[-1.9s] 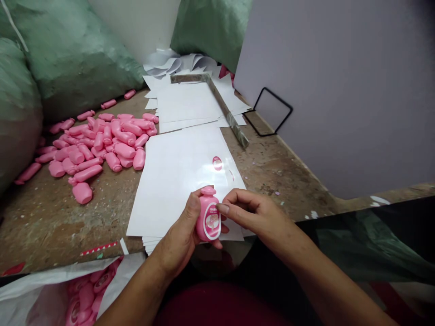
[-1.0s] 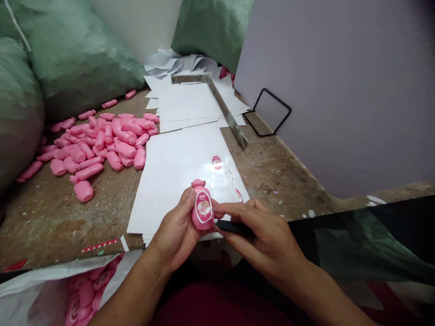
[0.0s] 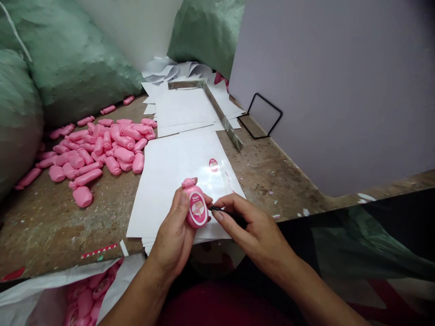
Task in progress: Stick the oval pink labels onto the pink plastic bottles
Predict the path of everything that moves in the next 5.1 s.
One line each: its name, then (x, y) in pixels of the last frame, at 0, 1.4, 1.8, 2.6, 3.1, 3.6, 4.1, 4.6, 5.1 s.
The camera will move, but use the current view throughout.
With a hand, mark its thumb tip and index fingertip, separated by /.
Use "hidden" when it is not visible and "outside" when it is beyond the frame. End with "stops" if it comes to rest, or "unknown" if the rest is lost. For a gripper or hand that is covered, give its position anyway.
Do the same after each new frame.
pink plastic bottle: (195, 205) (199, 201) (196, 204) (204, 211) (204, 211) (204, 209) (201, 204) (192, 205) (199, 205)
oval pink label: (197, 208) (205, 213) (211, 212) (209, 217) (208, 216) (209, 216) (207, 218) (196, 213) (199, 205)
black craft knife: (230, 214) (227, 204) (234, 201) (231, 205) (231, 204) (230, 204) (227, 204) (224, 208) (237, 202)
left hand: (185, 189)/(196, 183) (196, 193)/(201, 185) (188, 188)/(198, 184) (187, 190)/(206, 189) (188, 191)/(205, 188) (200, 194)/(208, 189) (201, 199)/(203, 186) (200, 195)/(199, 188) (214, 203)/(200, 184)
right hand: (216, 211)/(212, 211) (205, 208)/(216, 215) (210, 205)/(220, 208) (210, 208)/(223, 200) (209, 207)/(223, 199) (210, 207)/(222, 200) (206, 205)/(217, 204) (209, 205)/(212, 201) (218, 202)/(219, 205)

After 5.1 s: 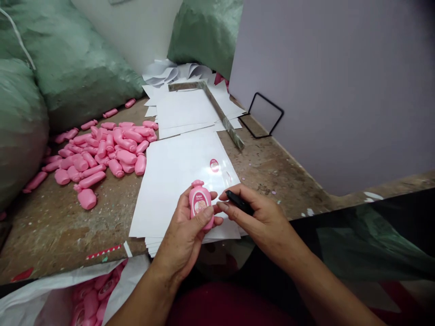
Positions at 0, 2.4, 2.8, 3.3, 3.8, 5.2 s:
black craft knife: (239, 203) hidden (241, 170) (234, 171) (234, 172) (255, 191)
pink plastic bottle: (87, 198) hidden (213, 180) (217, 184) (216, 185) (203, 193)
oval pink label: (214, 165) (214, 165) (214, 165) (214, 165) (217, 163) (237, 197)
nearly empty white backing sheet: (185, 181) (186, 193) (187, 191) stops
right hand: (219, 203)/(221, 206) (212, 226)/(210, 230) (236, 168)/(232, 170) (231, 169)/(227, 174) (229, 169)/(224, 171) (229, 193)/(233, 195)

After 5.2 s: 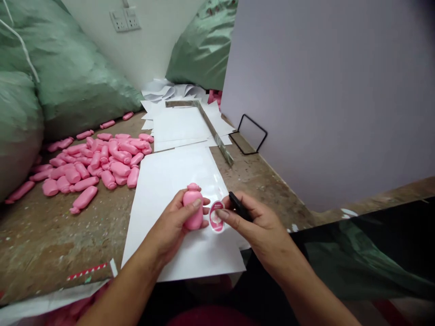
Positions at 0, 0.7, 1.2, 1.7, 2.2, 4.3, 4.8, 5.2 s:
black craft knife: (240, 207) (220, 218) (221, 217) (219, 216) (223, 209) (210, 129) (215, 134) (230, 215)
pink plastic bottle: (193, 208) (197, 223) (197, 223) (196, 217) (201, 220) hidden hidden hidden
oval pink label: (217, 216) (201, 230) (203, 229) (203, 230) (204, 228) hidden hidden hidden
nearly empty white backing sheet: (180, 201) (180, 201) (180, 201) (180, 201) (180, 201) (176, 128) (180, 125) (180, 125)
left hand: (201, 196)/(200, 191) (180, 201)/(201, 200) (184, 200)/(203, 199) (197, 207)/(202, 198) (217, 233)/(207, 201) unknown
right hand: (217, 209)/(220, 211) (202, 220)/(209, 206) (203, 218)/(211, 204) (203, 216)/(205, 207) (204, 212)/(214, 212) (202, 131)/(204, 133) (209, 133)/(207, 135) (216, 213)/(211, 211)

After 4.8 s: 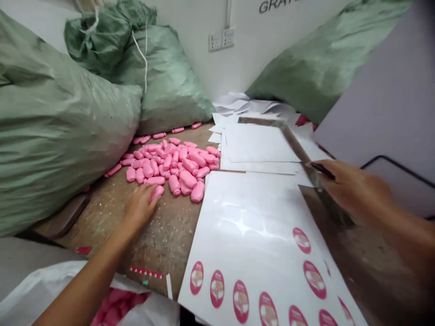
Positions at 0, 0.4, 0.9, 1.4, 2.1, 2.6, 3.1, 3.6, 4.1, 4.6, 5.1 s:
black craft knife: (324, 170) outside outside outside outside outside outside outside outside outside outside
pink plastic bottle: (156, 193) (154, 188) (212, 255) (260, 287) (281, 270) (275, 267) (282, 277) outside outside outside outside
oval pink label: (298, 317) (298, 317) (298, 317) (298, 317) (298, 317) (307, 314) outside outside outside outside outside
left hand: (158, 192)/(158, 187) (162, 195)/(157, 181) (227, 274)/(218, 256) (290, 302)/(264, 264) (311, 280)/(285, 252) (295, 269)/(279, 253) (314, 283)/(288, 257) (298, 279)/(315, 284) (306, 293)/(311, 289) (316, 304)/(319, 293) outside/(322, 290)
right hand: (313, 166)/(305, 168) (337, 310)/(321, 297) (322, 321)/(313, 310) (358, 320)/(336, 307) (333, 312)/(325, 316) (325, 310)/(329, 318) outside outside outside outside outside/(350, 323)

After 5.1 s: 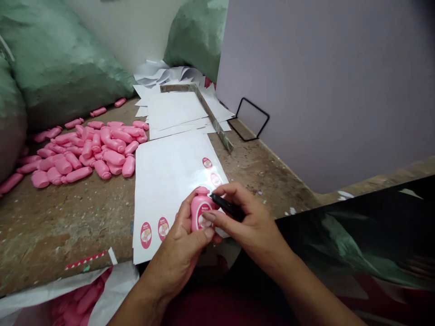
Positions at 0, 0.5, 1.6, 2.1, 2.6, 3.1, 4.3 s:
black craft knife: (228, 206) (228, 199) (215, 210) (215, 211) (214, 211) (213, 215) (221, 216)
pink plastic bottle: (202, 212) (134, 247) hidden hidden hidden hidden hidden
oval pink label: (205, 218) (132, 252) hidden hidden hidden hidden hidden
pink plastic bottle: (102, 169) (102, 169) hidden (172, 198) (173, 197) (173, 198) (186, 219)
oval pink label: (197, 219) (197, 219) (197, 219) (197, 219) (197, 219) (197, 219) (188, 225)
left hand: (216, 224)/(204, 192) (127, 243)/(137, 224) unknown
right hand: (210, 208)/(214, 201) (209, 196)/(215, 194) (209, 209)/(206, 210) (207, 208)/(207, 212) (205, 208)/(205, 211) (202, 212)/(209, 215) (197, 213)/(204, 222)

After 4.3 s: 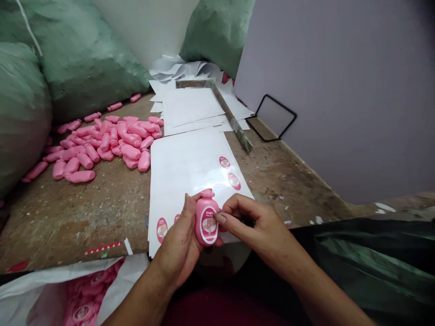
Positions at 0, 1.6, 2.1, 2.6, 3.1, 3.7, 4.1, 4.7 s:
black craft knife: (243, 218) (240, 200) (220, 205) (217, 212) (217, 211) (219, 211) (219, 211) (213, 205)
pink plastic bottle: (207, 218) (16, 313) hidden hidden hidden hidden hidden hidden
pink plastic bottle: (81, 177) (81, 177) (80, 175) (91, 177) (177, 194) stops
left hand: (190, 191)/(211, 194) (41, 301)/(39, 247) (91, 171)/(86, 172) (101, 181)/(97, 178) (187, 191)/(184, 184) stops
right hand: (217, 213)/(223, 223) (221, 202)/(226, 199) (212, 201)/(209, 204) (208, 208)/(209, 211) (209, 205)/(210, 210) (210, 205)/(212, 210) (210, 206)/(211, 209) (204, 203)/(204, 206)

